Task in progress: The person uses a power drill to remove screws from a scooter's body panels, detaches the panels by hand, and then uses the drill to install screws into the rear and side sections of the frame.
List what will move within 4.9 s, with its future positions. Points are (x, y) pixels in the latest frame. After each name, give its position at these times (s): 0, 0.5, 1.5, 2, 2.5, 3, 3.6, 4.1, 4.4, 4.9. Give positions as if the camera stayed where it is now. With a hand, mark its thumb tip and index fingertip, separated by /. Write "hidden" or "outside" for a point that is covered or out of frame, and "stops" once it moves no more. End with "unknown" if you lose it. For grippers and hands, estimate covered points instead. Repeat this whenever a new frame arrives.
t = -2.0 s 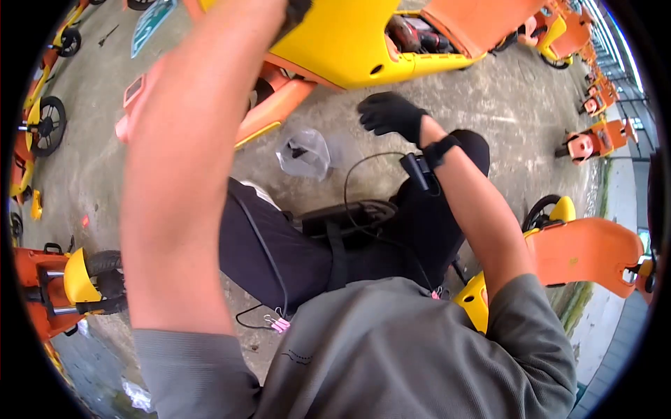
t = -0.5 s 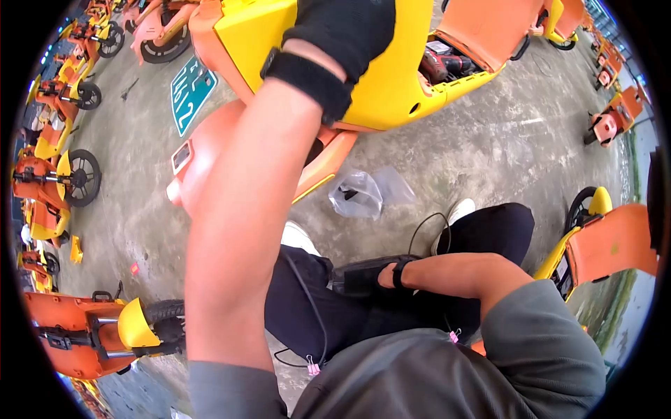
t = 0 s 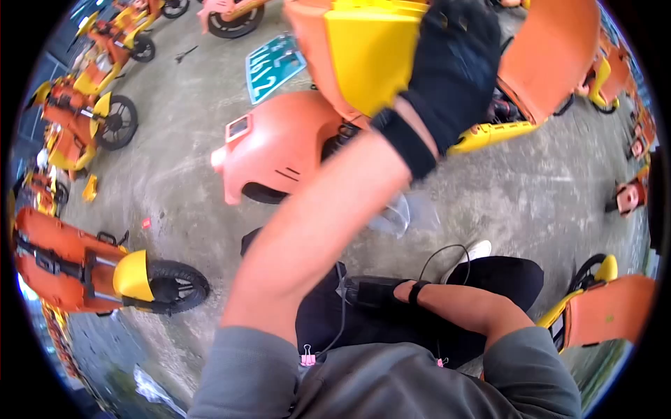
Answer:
left hand: (483, 48)/(475, 17) (314, 109)/(316, 104) (328, 63)/(362, 78) (321, 61)/(352, 79) (342, 87)/(348, 89) (334, 83)/(344, 84) (331, 79)/(349, 85) (353, 109)/(342, 87) (343, 116)/(337, 90) (349, 120)/(344, 90)
right hand: (365, 298)/(356, 292) (416, 193)/(414, 196) (415, 161)/(415, 157) (429, 152)/(427, 147) (430, 153)/(429, 151) (430, 153)/(427, 151) (432, 153)/(429, 150) (505, 140)/(502, 137) (482, 154)/(476, 157) (421, 200)/(420, 199)

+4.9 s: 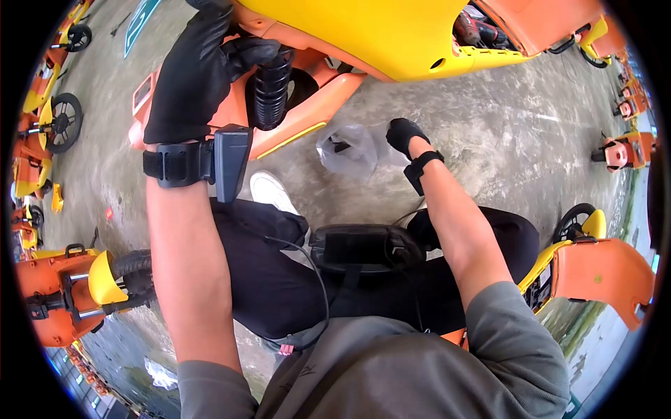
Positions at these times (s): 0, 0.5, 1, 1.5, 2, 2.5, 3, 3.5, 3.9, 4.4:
left hand: (263, 46)/(252, 6) (226, 10)/(247, 0) (239, 19)/(241, 8) outside/(246, 8) (243, 30)/(249, 12) (228, 3)/(252, 5) outside/(253, 6) (244, 23)/(242, 6) (224, 0)/(254, 8) outside
right hand: (389, 135)/(389, 134) (332, 142)/(333, 142) (328, 142)/(326, 140) (330, 144)/(329, 141) (332, 148)/(332, 148) (328, 148)/(330, 150) (329, 150)/(328, 147) (338, 146)/(339, 146) (343, 143)/(337, 142) (311, 117)/(310, 117)

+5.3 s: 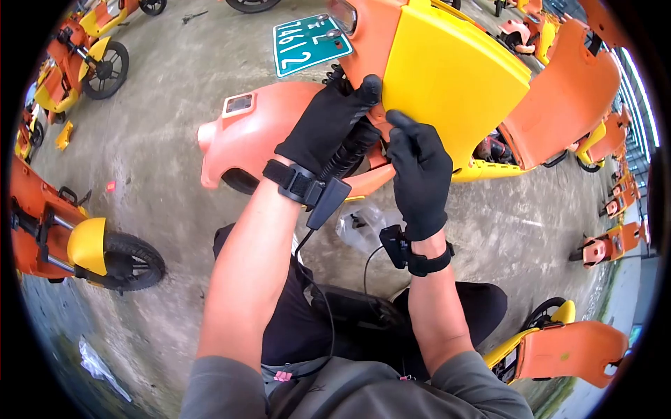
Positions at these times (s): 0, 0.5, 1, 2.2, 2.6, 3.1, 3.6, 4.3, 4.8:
red and grey cordless drill: (489, 149) (489, 149) (489, 149) (489, 149) (489, 149) (489, 149) (489, 149) (485, 154) (554, 184)
left hand: (370, 80)/(379, 98) (372, 76)/(379, 94) (376, 76)/(380, 86) (373, 75)/(380, 88) (375, 75)/(379, 92) (374, 81)/(379, 95) (364, 91)/(377, 99) (367, 115)/(372, 107) (366, 123)/(372, 98)
right hand: (396, 134)/(395, 122) (385, 127)/(392, 121) (379, 127)/(387, 122) (379, 120)/(393, 124) (378, 124)/(393, 126) (377, 124)/(393, 127) (532, 147)/(530, 151) (490, 145)/(492, 137) (557, 185)/(542, 165)

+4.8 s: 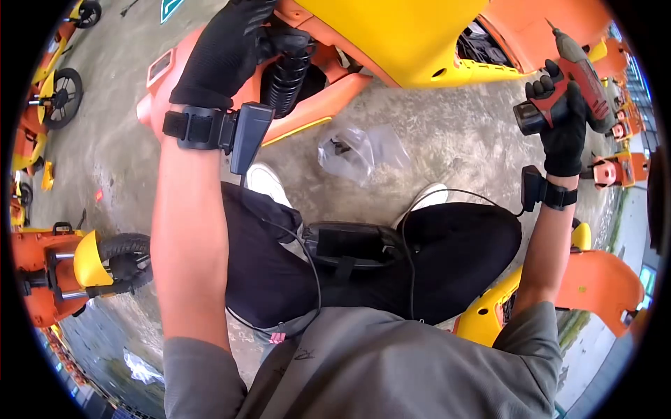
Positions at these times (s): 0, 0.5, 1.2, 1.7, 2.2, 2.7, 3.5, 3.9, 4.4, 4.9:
red and grey cordless drill: (571, 82) (597, 156) (566, 143) (555, 128) (566, 118) (596, 158) (521, 183) (507, 187) (479, 186) (501, 175)
small dark screw: hidden hidden hidden hidden hidden hidden (370, 51) (365, 63) (363, 82) (364, 38)
left hand: (291, 30)/outside (378, 138)/(373, 122) (374, 120)/(373, 117) (356, 135)/(359, 132) (358, 136)/(359, 133) (402, 108)/(403, 105) (358, 61)/(366, 54) (356, 58)/(357, 71) (352, 72)/(358, 85) (332, 43)/outside
right hand: (571, 86)/(547, 62) (609, 166)/(587, 117) (589, 153)/(563, 127) (575, 136)/(549, 113) (570, 131)/(546, 107) (557, 188)/(527, 109) (497, 247)/(457, 152) (488, 233)/(460, 153) (453, 210)/(451, 162) (474, 225)/(446, 136)

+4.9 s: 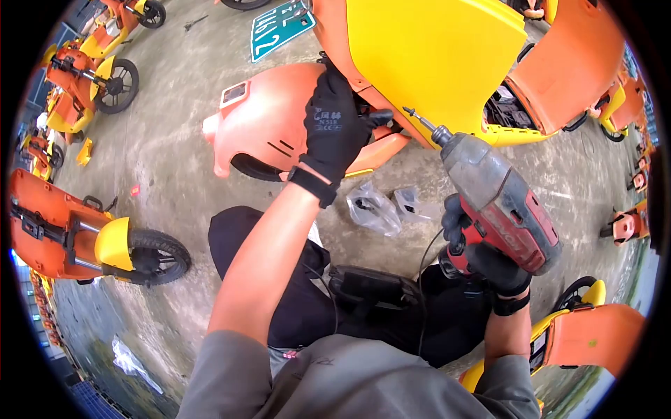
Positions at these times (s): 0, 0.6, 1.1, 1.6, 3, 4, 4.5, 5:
red and grey cordless drill: (493, 209) (482, 191) (487, 196) (480, 190) (501, 179) (446, 170) stops
small dark screw: (408, 110) (400, 97) (404, 98) (400, 96) hidden hidden hidden hidden
left hand: (382, 107)/(345, 64) (376, 98)/(348, 79) (381, 99)/(357, 82) (365, 90)/(362, 85) (349, 77)/(358, 78) (350, 90)/(352, 88) (347, 80)/(354, 83) (354, 85)/(355, 80)
right hand: (476, 252)/(462, 188) (456, 229)/(453, 177) (459, 232)/(454, 180) (452, 228)/(450, 180) (490, 162)/(493, 162) (446, 154)/(442, 153) (448, 153)/(441, 144) (449, 152)/(440, 142)

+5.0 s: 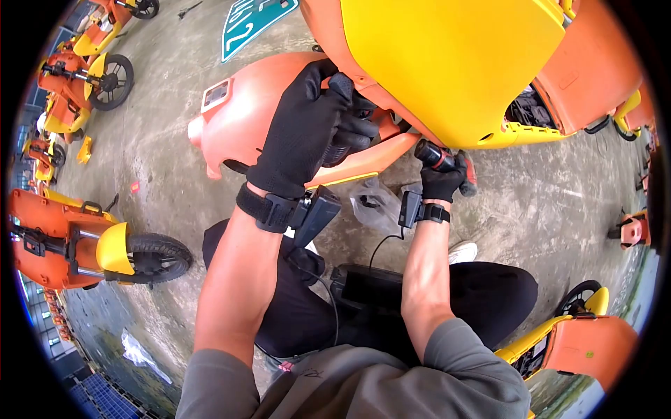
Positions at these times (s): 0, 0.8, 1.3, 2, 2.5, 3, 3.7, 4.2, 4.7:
red and grey cordless drill: (457, 167) (459, 181) (502, 223) (427, 211) (418, 201) (400, 205) (469, 244) (578, 233) (547, 223)
left hand: (352, 84)/(355, 76) (365, 107)/(370, 92) (358, 81)/(354, 64) (351, 73)/(358, 66) (350, 67)/(360, 70) (351, 70)/(355, 67) (355, 86)/(359, 83) (462, 154)/(473, 160) (445, 103)/(492, 131)
right hand: (463, 150)/(453, 139) (458, 164)/(451, 160) (484, 204)/(491, 187) (387, 229)/(395, 196) (381, 222)/(391, 196) (365, 228)/(376, 196) (415, 264)/(435, 217) (575, 271)/(547, 201) (529, 261)/(505, 193)

